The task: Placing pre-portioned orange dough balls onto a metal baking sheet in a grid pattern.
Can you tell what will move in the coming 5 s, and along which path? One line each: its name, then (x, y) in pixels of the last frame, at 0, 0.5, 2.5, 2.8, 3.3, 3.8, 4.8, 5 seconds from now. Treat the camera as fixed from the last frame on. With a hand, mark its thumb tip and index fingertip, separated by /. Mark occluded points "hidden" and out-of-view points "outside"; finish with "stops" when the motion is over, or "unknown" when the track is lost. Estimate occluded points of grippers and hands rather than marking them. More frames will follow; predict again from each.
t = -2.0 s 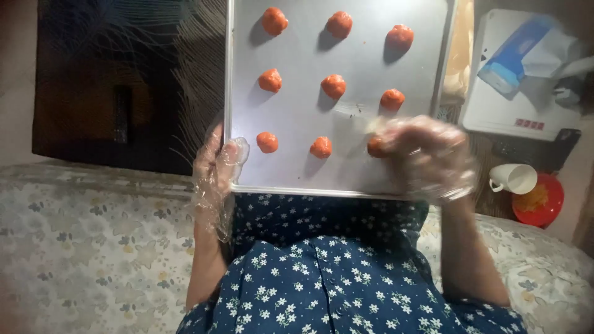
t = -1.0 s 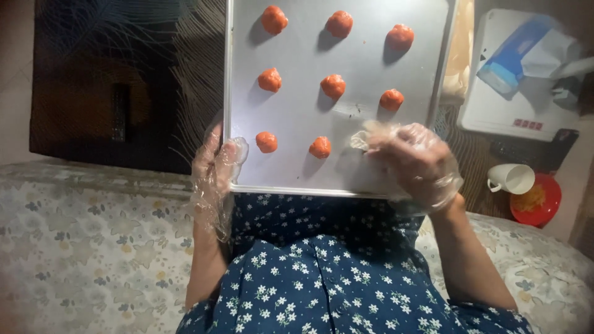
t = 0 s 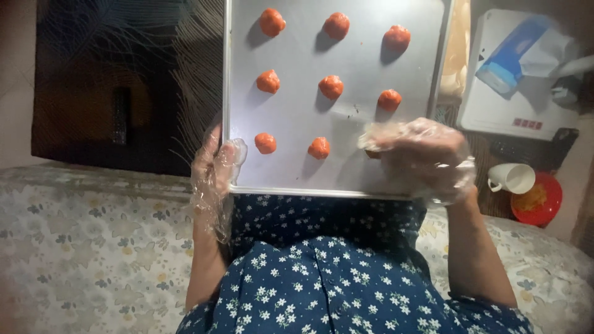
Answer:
left hand: (234, 154)/(231, 132) (230, 152)/(226, 129) (214, 134)/(219, 146) (224, 138)/(233, 140) (227, 149)/(228, 131) (216, 133)/(221, 140) (229, 143)/(227, 126) (220, 137)/(234, 126)
right hand: (398, 161)/(387, 149) (380, 151)/(367, 143) (427, 117)/(417, 74) (387, 105)/(377, 97) (382, 119)/(375, 105) (442, 98)/(405, 93) (429, 99)/(406, 79) (414, 95)/(405, 82)

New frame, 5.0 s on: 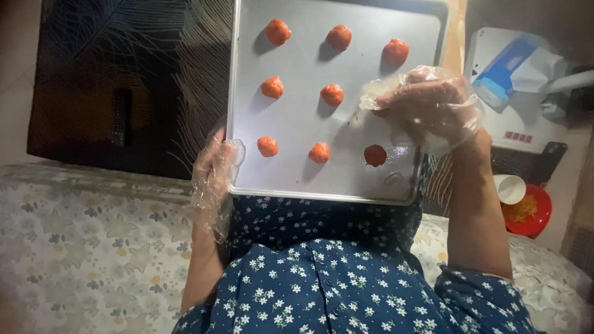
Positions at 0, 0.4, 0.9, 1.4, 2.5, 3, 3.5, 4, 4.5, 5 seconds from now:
left hand: (223, 141)/(236, 131) (237, 149)/(237, 130) (236, 153)/(235, 132) (232, 152)/(228, 132) stops
right hand: (411, 107)/(402, 94) (361, 133)/(351, 123) (360, 133)/(350, 116) (382, 129)/(372, 106) (389, 116)/(386, 101) (376, 134)/(374, 120) (373, 137)/(373, 125) (394, 127)/(399, 118) (386, 120)/(393, 114) (390, 121)/(404, 120)

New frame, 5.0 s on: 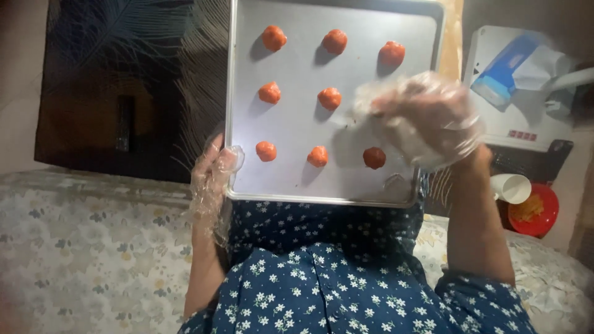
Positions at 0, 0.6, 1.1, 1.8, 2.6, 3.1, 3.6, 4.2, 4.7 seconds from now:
right hand: (387, 123)/(400, 122) (387, 112)/(407, 117) (392, 137)/(418, 155) (376, 109)/(408, 130) (414, 153)/(393, 134) (382, 151)/(376, 146) (424, 88)/(429, 61) (406, 80)/(396, 64) (460, 80)/(421, 38)

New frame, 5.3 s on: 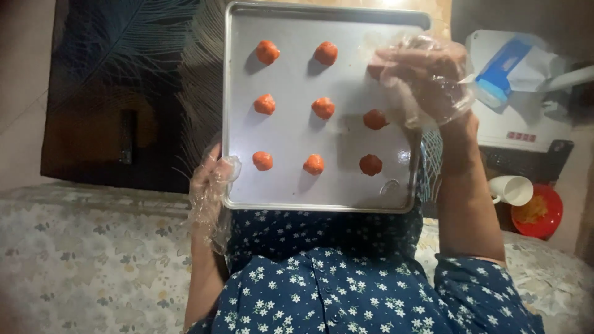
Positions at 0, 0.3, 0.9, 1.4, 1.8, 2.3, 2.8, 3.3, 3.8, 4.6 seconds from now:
left hand: (225, 162)/(222, 144) (224, 163)/(220, 147) (227, 163)/(222, 146) (226, 163)/(222, 146) (223, 163)/(219, 147) (224, 164)/(222, 147) (226, 165)/(223, 147) (226, 162)/(225, 146) (237, 115)/(229, 96) (235, 107)/(240, 91)
right hand: (399, 108)/(410, 67) (395, 79)/(385, 68) (391, 67)/(386, 63) (392, 68)/(385, 57) (440, 92)/(406, 42) (371, 78)/(368, 71) (386, 86)/(372, 67) (411, 81)/(382, 54) (371, 81)/(363, 68) (447, 65)/(420, 43)

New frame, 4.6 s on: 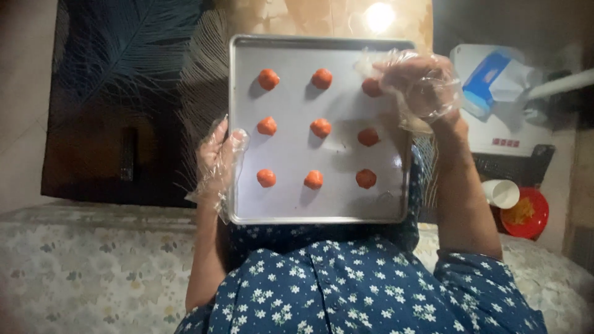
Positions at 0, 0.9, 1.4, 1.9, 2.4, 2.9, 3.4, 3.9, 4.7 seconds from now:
right hand: (425, 96)/(401, 76) (426, 101)/(391, 71) (429, 86)/(368, 80) (402, 111)/(354, 99) (431, 105)/(384, 92) (405, 101)/(371, 88) (397, 100)/(369, 88) (407, 85)/(385, 74) (409, 113)/(375, 81)

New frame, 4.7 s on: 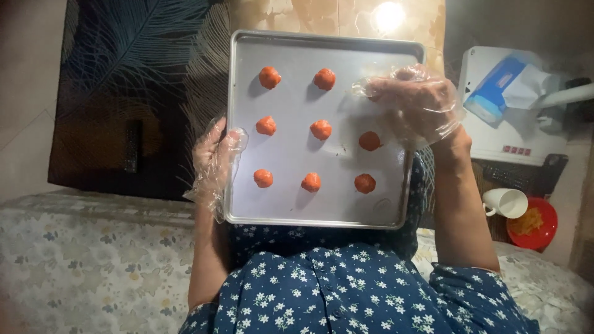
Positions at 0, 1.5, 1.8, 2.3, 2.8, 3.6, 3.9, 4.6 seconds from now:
right hand: (416, 121)/(383, 84) (365, 189)/(360, 162) (358, 185)/(354, 162) (314, 151)/(312, 134) (320, 135)/(321, 123) (318, 134)/(325, 136) (317, 138)/(321, 137) (319, 131)/(317, 136)

